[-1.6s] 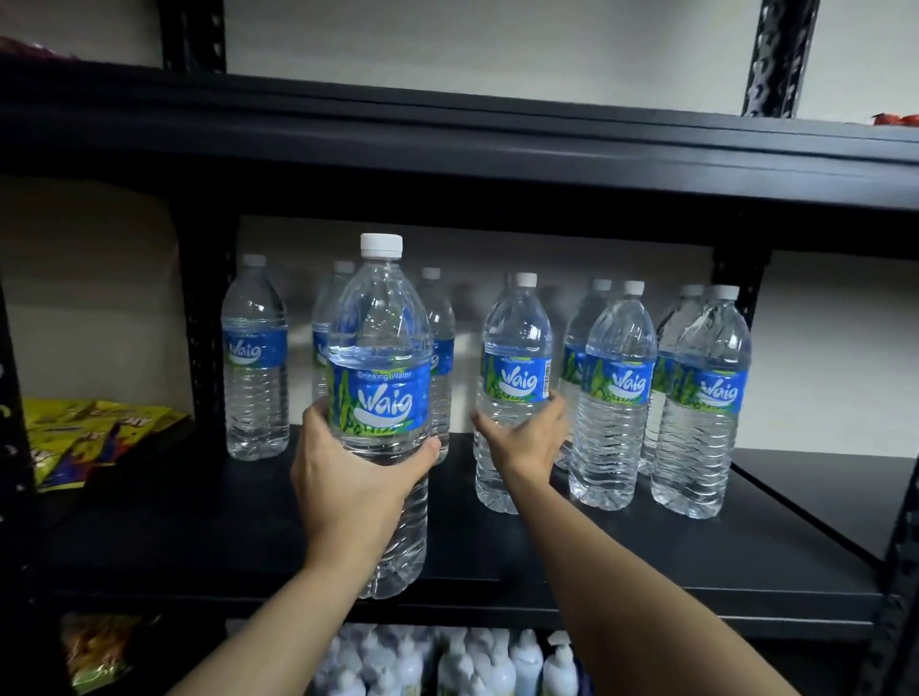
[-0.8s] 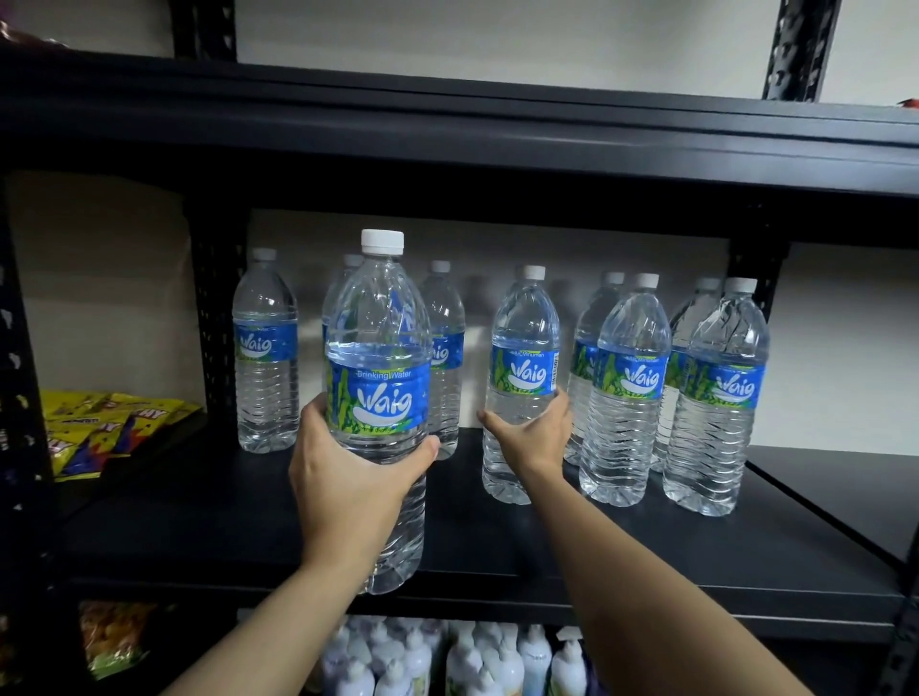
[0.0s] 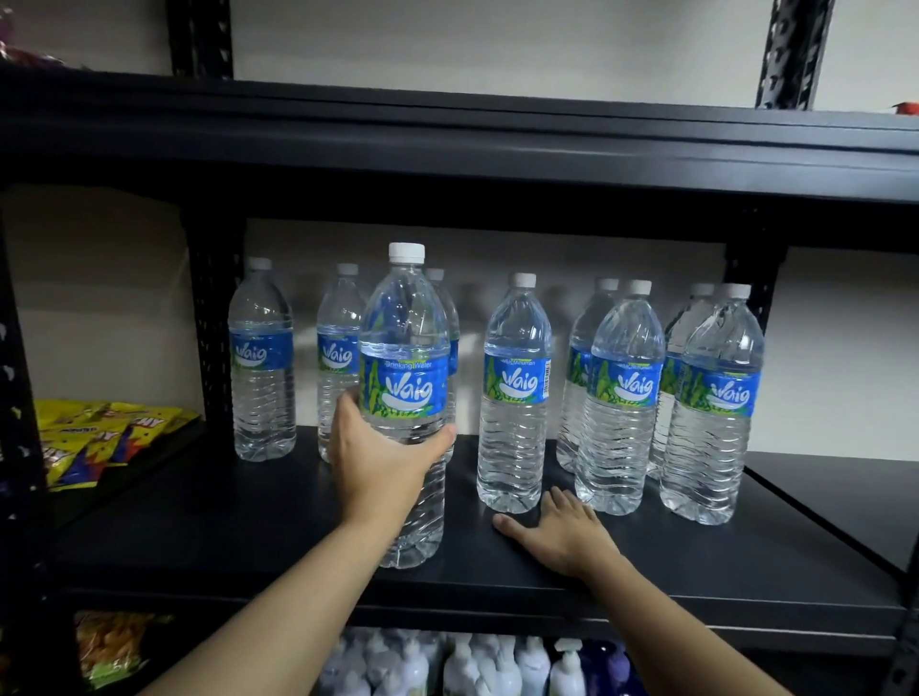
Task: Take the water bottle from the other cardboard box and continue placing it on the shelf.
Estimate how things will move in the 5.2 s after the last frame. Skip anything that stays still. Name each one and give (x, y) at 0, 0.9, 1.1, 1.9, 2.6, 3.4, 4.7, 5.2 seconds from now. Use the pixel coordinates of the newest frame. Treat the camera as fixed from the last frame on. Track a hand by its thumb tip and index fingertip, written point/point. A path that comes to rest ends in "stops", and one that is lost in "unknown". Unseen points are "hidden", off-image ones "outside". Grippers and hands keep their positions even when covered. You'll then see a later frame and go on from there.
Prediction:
clear water bottle with blue label: (404, 408) (426, 395) (424, 393) (419, 387) (421, 387) (424, 386) hidden hidden
left hand: (453, 426)/(375, 393) (461, 441)/(403, 400) (458, 451)/(406, 423) (446, 467)/(394, 438) (453, 470)/(412, 447) (454, 468)/(409, 446) unknown

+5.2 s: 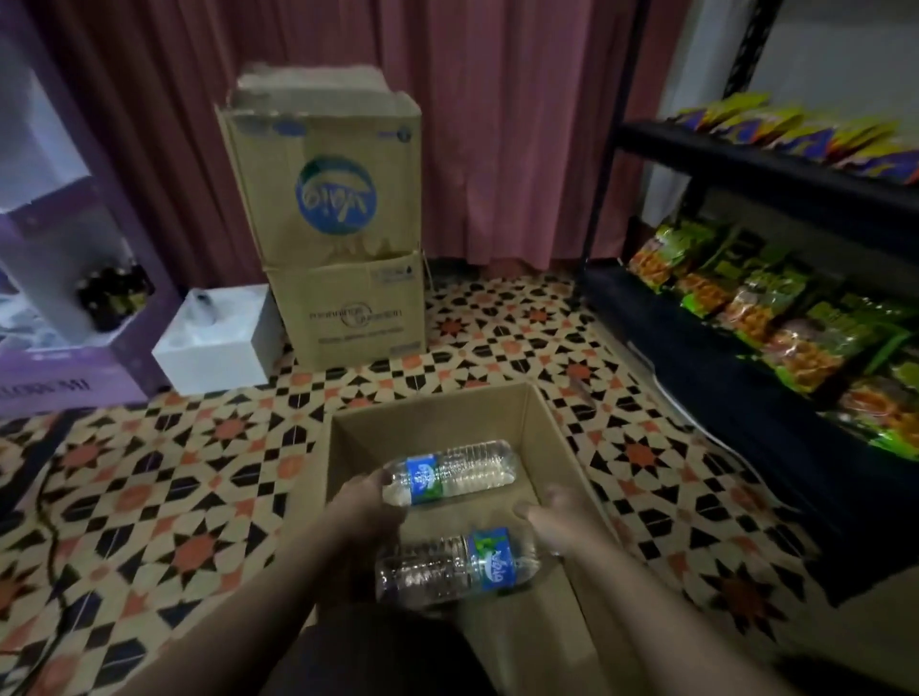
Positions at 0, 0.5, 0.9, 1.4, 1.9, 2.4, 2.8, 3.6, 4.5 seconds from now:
clear water bottle with blue label: (445, 475) (444, 470) (442, 471) (436, 476) (434, 480) (437, 571) (450, 631) (462, 542) outside
clear water bottle with blue label: (462, 565) (469, 549) (468, 570) (534, 578) (545, 585) (549, 593) (544, 592) (556, 537) hidden
left hand: (404, 507)/(397, 481) (420, 495)/(413, 475) (429, 467)/(416, 493) (418, 465)/(431, 480) (421, 459)/(427, 475) (455, 523)/(407, 511) (481, 591)/(433, 576) (498, 542)/(460, 540) unknown
right hand: (520, 512)/(540, 496) (478, 534)/(477, 556) (464, 540)/(509, 562) (498, 569)/(544, 532) (515, 591)/(557, 558) (514, 596)/(563, 581) (504, 601)/(555, 585) (518, 559)/(557, 531) unknown

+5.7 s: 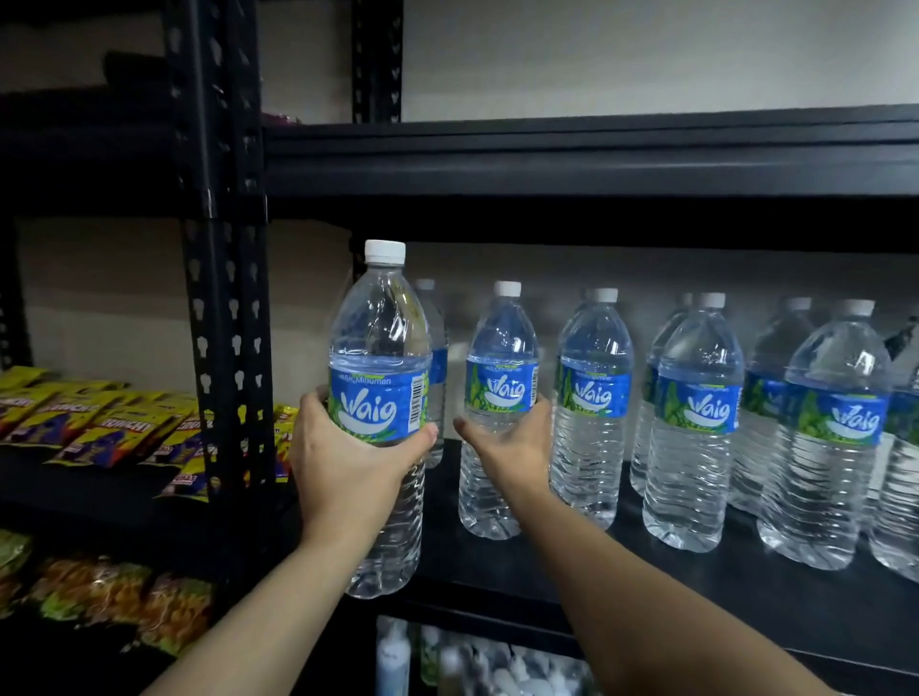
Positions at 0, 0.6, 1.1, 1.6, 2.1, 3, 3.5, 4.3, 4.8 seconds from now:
clear water bottle with blue label: (381, 420) (372, 423) (371, 425) (374, 424) (385, 411) (404, 391) stops
left hand: (436, 428)/(353, 397) (429, 431)/(346, 400) (425, 432)/(344, 401) (425, 432)/(346, 401) (431, 420)/(357, 391) (436, 407)/(380, 381) (429, 455)/(362, 417) (429, 477)/(378, 427) (421, 476)/(387, 436)
right hand: (454, 419)/(515, 403) (455, 475)/(509, 462) (450, 468)/(503, 455) (448, 464)/(509, 454) (489, 519)/(517, 499) (488, 525)/(509, 509) (487, 525)/(512, 504) (488, 524)/(511, 507) (488, 523)/(510, 512)

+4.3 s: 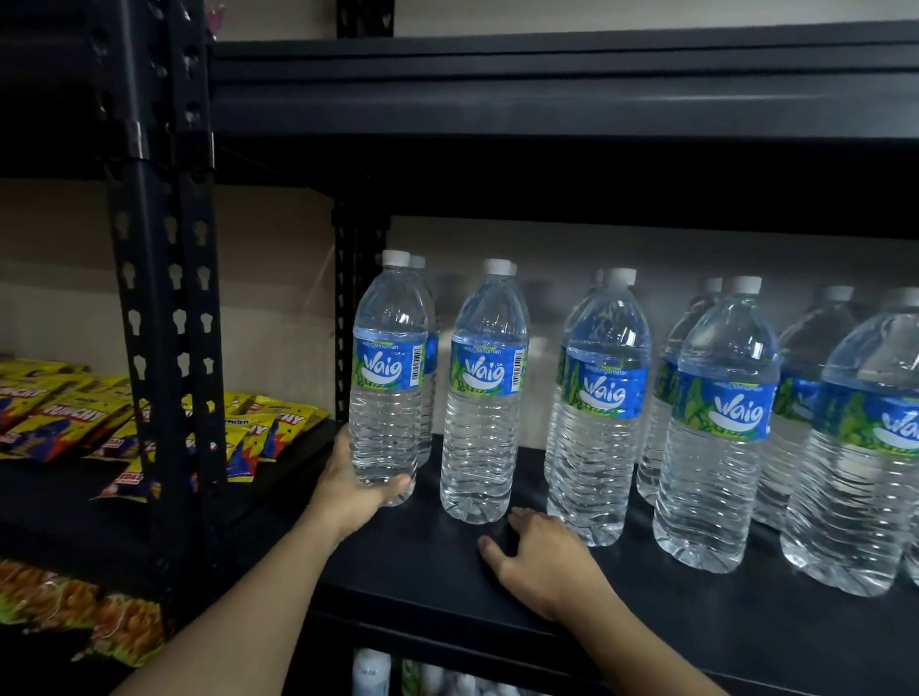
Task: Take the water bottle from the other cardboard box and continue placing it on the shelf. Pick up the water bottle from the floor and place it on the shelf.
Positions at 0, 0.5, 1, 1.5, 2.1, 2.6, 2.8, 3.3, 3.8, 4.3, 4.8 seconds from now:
left hand: (414, 480)/(358, 422) (404, 479)/(367, 432) (405, 479)/(370, 444) (407, 480)/(372, 443) (380, 568)/(362, 533) outside outside unknown
right hand: (480, 537)/(506, 515) (479, 535)/(505, 521) (481, 536)/(505, 528) (482, 534)/(506, 530) (499, 539)/(515, 561) outside unknown

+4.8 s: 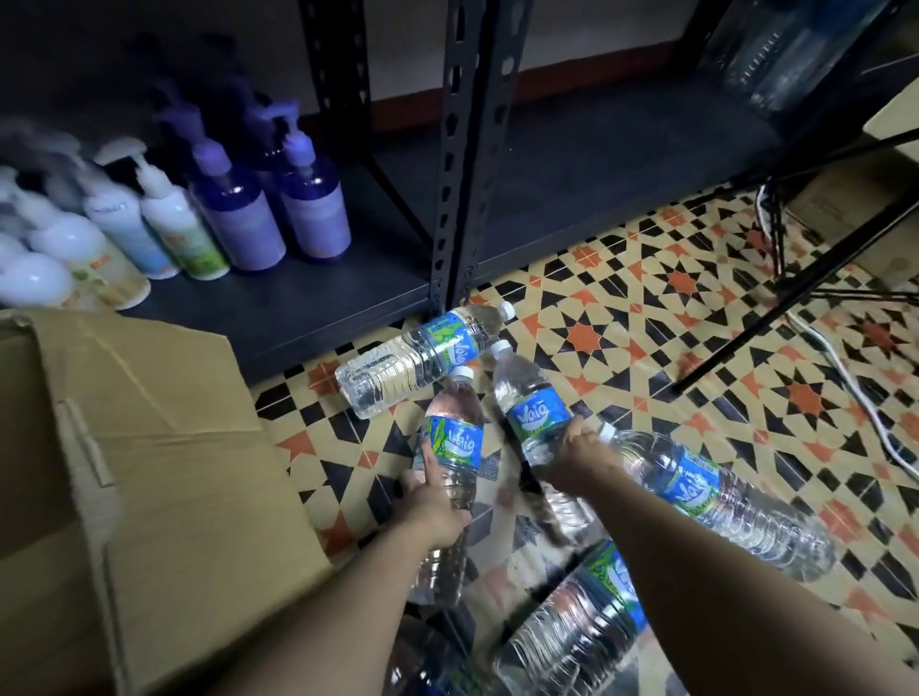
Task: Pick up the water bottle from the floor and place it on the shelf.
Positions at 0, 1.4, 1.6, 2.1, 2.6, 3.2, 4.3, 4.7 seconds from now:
clear water bottle with blue label: (447, 485) (434, 490) (449, 459) hidden hidden hidden hidden hidden
clear water bottle with blue label: (546, 442) (525, 518) (551, 487) (703, 168) hidden hidden hidden hidden
left hand: (466, 512)/(418, 434) (482, 504)/(423, 494) (492, 483)/(428, 457) (592, 48)/(237, 14) unknown
right hand: (525, 465)/(575, 427) (491, 510)/(530, 529) (507, 480)/(548, 480) (495, 259)/(638, 166) unknown

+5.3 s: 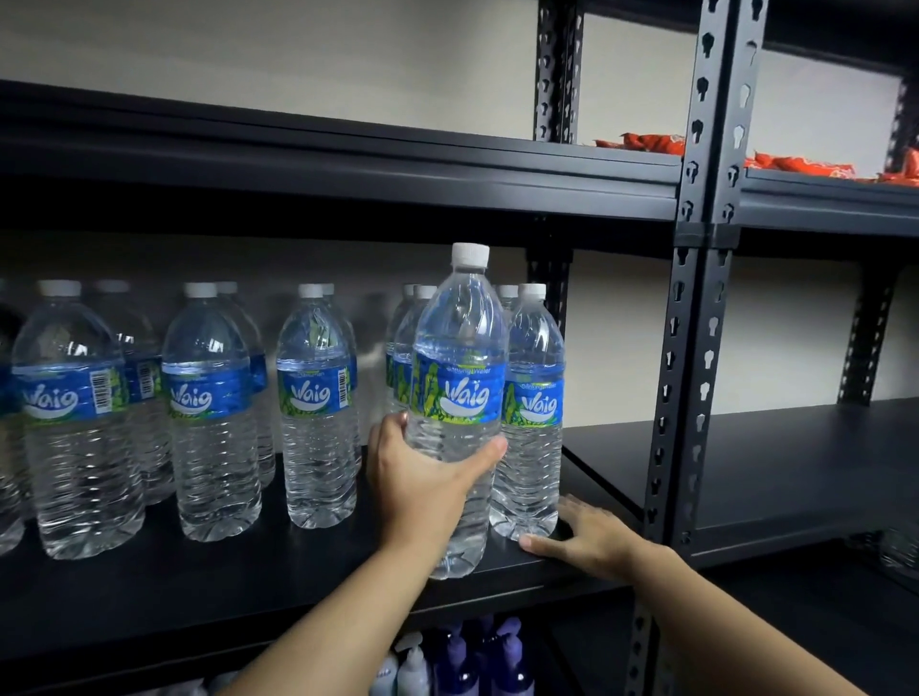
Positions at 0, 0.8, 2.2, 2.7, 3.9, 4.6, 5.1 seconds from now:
clear water bottle with blue label: (457, 412) (435, 419) (433, 410) (431, 417) (431, 417) hidden hidden
left hand: (504, 439)/(429, 418) (481, 450)/(412, 433) (474, 502)/(435, 471) (476, 531)/(390, 490) outside outside outside
right hand: (521, 538)/(525, 493) (527, 540)/(533, 491) (522, 541)/(531, 492) (542, 576)/(575, 520) outside outside outside

